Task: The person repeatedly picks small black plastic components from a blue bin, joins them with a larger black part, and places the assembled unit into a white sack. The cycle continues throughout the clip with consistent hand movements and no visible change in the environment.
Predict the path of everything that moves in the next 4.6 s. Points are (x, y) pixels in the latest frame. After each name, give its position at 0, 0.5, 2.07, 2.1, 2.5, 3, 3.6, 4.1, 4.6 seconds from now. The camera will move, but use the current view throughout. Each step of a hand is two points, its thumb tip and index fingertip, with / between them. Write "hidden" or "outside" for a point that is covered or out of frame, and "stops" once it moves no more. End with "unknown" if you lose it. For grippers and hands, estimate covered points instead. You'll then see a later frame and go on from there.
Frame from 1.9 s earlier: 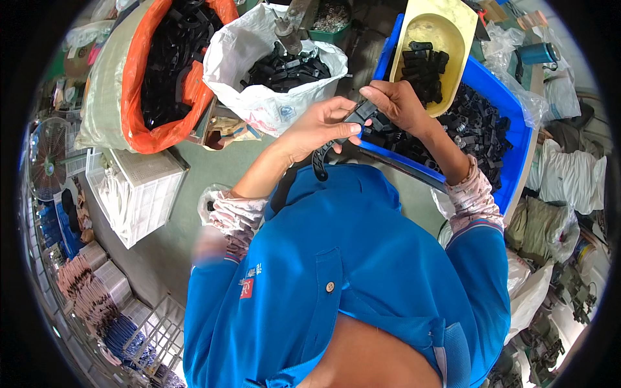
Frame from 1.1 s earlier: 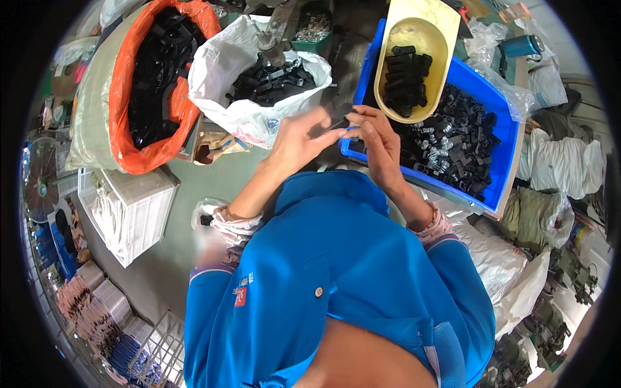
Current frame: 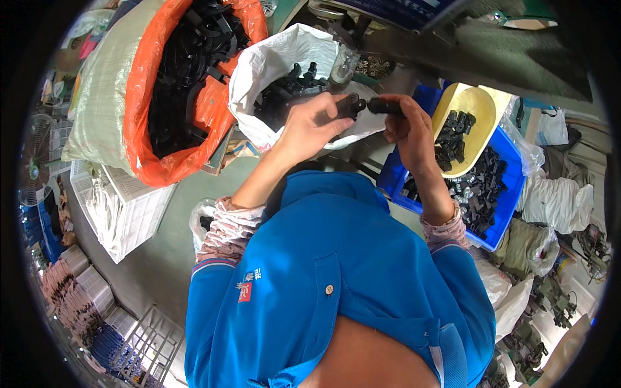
curved black plastic handle: (335, 110) (328, 109) (332, 66) (332, 64) (329, 70) (325, 70) (304, 81) hidden hidden
black plastic hinge connector: (384, 106) (364, 101) (358, 69) (360, 65) (358, 65) (353, 67) (333, 73) hidden hidden
left hand: (347, 123)/(331, 120) (338, 121)/(320, 114) (331, 78)/(314, 64) (330, 78)/(314, 65) (321, 77)/(315, 69) (321, 82)/(318, 70) (289, 102)/(291, 83) (281, 164)/(282, 156) (191, 141)/(200, 126)
right hand: (403, 101)/(383, 99) (372, 86)/(377, 91) (367, 65)/(365, 66) (367, 65)/(365, 66) (382, 63)/(373, 66) (375, 57)/(376, 49) (376, 59)/(380, 47) (379, 69)/(366, 62) (355, 69)/(352, 64)

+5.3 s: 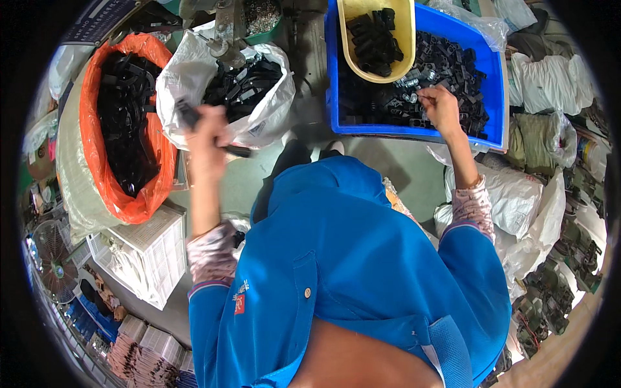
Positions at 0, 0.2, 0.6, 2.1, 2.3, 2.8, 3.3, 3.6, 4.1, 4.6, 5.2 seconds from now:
curved black plastic handle: (206, 132) (314, 109) (326, 110) (380, 94) (379, 92) (385, 103) (393, 121) (401, 121) (401, 102) (393, 105) (377, 101)
small metal coil spring: hidden hidden hidden (408, 103) (406, 104) (413, 113) (416, 136) (422, 141) (425, 120) (418, 119) (407, 106)
left hand: (216, 112)/(212, 110) (336, 115)/(329, 112) (339, 111)/(330, 103) (403, 104)/(400, 96) (404, 105)/(399, 97) (408, 114)/(404, 110) (415, 137)/(412, 135) (423, 135)/(417, 136) (423, 111)/(420, 111) (414, 115)/(413, 110) (402, 109)/(399, 98)
right hand: (423, 98)/(419, 93) (387, 103)/(385, 101) (371, 102)/(371, 101) (414, 108)/(409, 100) (414, 108)/(411, 101) (422, 115)/(417, 107) (423, 143)/(426, 138) (429, 148)/(434, 147) (447, 130)/(450, 129) (450, 107)/(449, 106) (450, 79)/(455, 70)

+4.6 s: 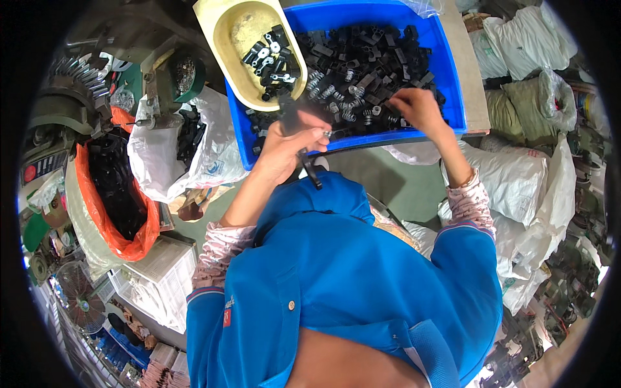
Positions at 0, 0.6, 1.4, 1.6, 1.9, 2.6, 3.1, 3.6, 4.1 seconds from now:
curved black plastic handle: (293, 128) (272, 131) (217, 140) (211, 146) (210, 145) (225, 183) (234, 182) (235, 177) (237, 163)
small metal coil spring: (327, 134) (307, 125) (242, 122) (233, 129) (227, 130) (235, 128) (240, 145) hidden hidden
small black plastic latch block: hidden hidden (259, 117) (248, 121) (239, 123) (240, 115) (240, 130) (242, 138) (245, 145)
left hand: (319, 131)/(321, 125) (299, 130)/(299, 119) (239, 130)/(234, 123) (232, 136)/(226, 131) (228, 138)/(226, 134) (227, 165)/(232, 140) (238, 167)/(243, 146) (243, 163)/(243, 147) (246, 170)/(235, 161)
right hand: (394, 102)/(394, 100) (397, 68)/(402, 56) (269, 113)/(259, 103) (257, 119)/(251, 109) (252, 123)/(245, 114) (248, 101)/(244, 98) (244, 119)/(241, 113) (250, 129)/(247, 123) (255, 134)/(254, 136)

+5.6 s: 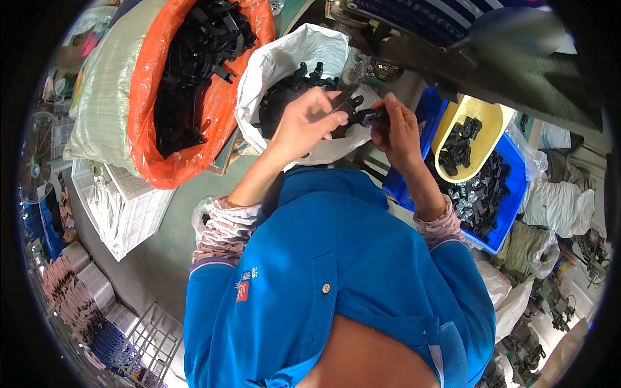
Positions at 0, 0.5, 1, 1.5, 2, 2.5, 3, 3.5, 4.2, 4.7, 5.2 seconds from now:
curved black plastic handle: (335, 106) (335, 109) (337, 92) (345, 74) (345, 71) (321, 78) hidden hidden hidden hidden hidden
black plastic hinge connector: (375, 117) (371, 100) (366, 86) (373, 75) (370, 70) hidden hidden hidden hidden hidden hidden
curved black plastic handle: hidden hidden hidden hidden hidden hidden hidden hidden (164, 73) (405, 168) (427, 213)
left hand: (344, 118)/(330, 119) (339, 121)/(322, 117) (337, 103)/(343, 79) (344, 83)/(352, 63) (342, 86)/(348, 63) (321, 90)/(320, 77) (305, 122)/(316, 96) (217, 86)/(221, 81) (147, 71)/(160, 61) (420, 184)/(417, 177) (432, 219)/(440, 206)
right hand: (389, 98)/(371, 111) (390, 77)/(377, 93) (388, 75)/(372, 81) (394, 69)/(380, 71) (380, 66)/(379, 66) (378, 61)/(378, 52) (373, 62)/(380, 56) (372, 68)/(372, 65) (430, 195)/(431, 192) (441, 185)/(441, 182) (440, 224)/(433, 221)

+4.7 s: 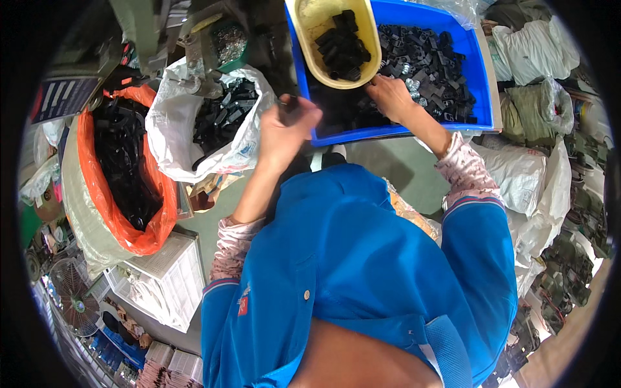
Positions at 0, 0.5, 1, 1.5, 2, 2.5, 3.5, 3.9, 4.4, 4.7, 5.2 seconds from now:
curved black plastic handle: (290, 112) (345, 135) (283, 133) (281, 135) (306, 133) (308, 128) (292, 109) (303, 126) (320, 151) (322, 152) (325, 142)
small metal coil spring: hidden hidden hidden hidden hidden (327, 113) (322, 99) (321, 93) (336, 112) (338, 113) hidden
small black plastic latch block: hidden hidden hidden hidden (368, 116) (366, 105) (332, 90) (333, 87) (344, 98) (347, 100) (343, 111)
left hand: (318, 114)/(312, 110) (357, 137)/(357, 119) (303, 124)/(295, 111) (303, 131)/(293, 115) (336, 135)/(324, 120) (334, 123)/(321, 105) (317, 97)/(314, 98) (306, 102)/(300, 94) (340, 133)/(339, 116) (342, 134)/(340, 119) (347, 130)/(340, 117)
right hand: (375, 97)/(374, 94) (382, 135)/(374, 138) (355, 109)/(355, 108) (362, 111)/(355, 108) (349, 115)/(341, 106) (347, 108)/(330, 103) (344, 66)/(335, 89) (338, 57)/(335, 82) (334, 72)/(346, 81) (335, 78)/(347, 86) (330, 97)/(336, 95)

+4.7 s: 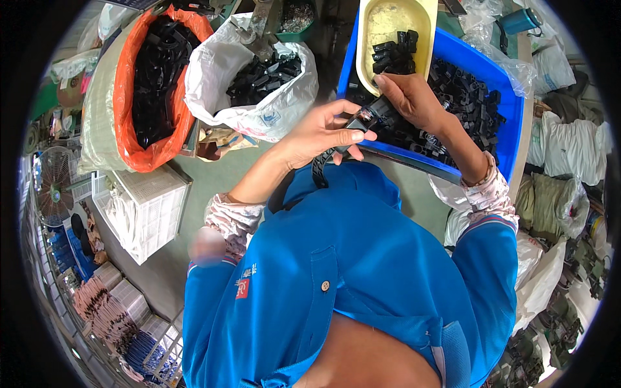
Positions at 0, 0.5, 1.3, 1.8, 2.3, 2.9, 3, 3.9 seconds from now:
curved black plastic handle: (336, 143) (343, 136) (321, 116) (285, 86) (257, 73) (234, 65) (233, 63) (235, 38)
black plastic hinge connector: hidden hidden hidden (393, 45) (289, 51) (264, 52) (262, 49) (276, 31)
left hand: (360, 133)/(365, 121) (367, 134)/(366, 120) (331, 120)/(309, 122) (296, 95)/(280, 101) (269, 83)/(250, 85) (242, 71)/(225, 75) (238, 69)/(221, 72) (230, 50)/(229, 40)
right hand: (375, 82)/(384, 94) (364, 97)/(371, 98) (375, 87)/(371, 81) (394, 45)/(389, 34) (296, 48)/(297, 44) (264, 63)/(262, 48) (262, 61)/(260, 46) (303, 24)/(301, 16)

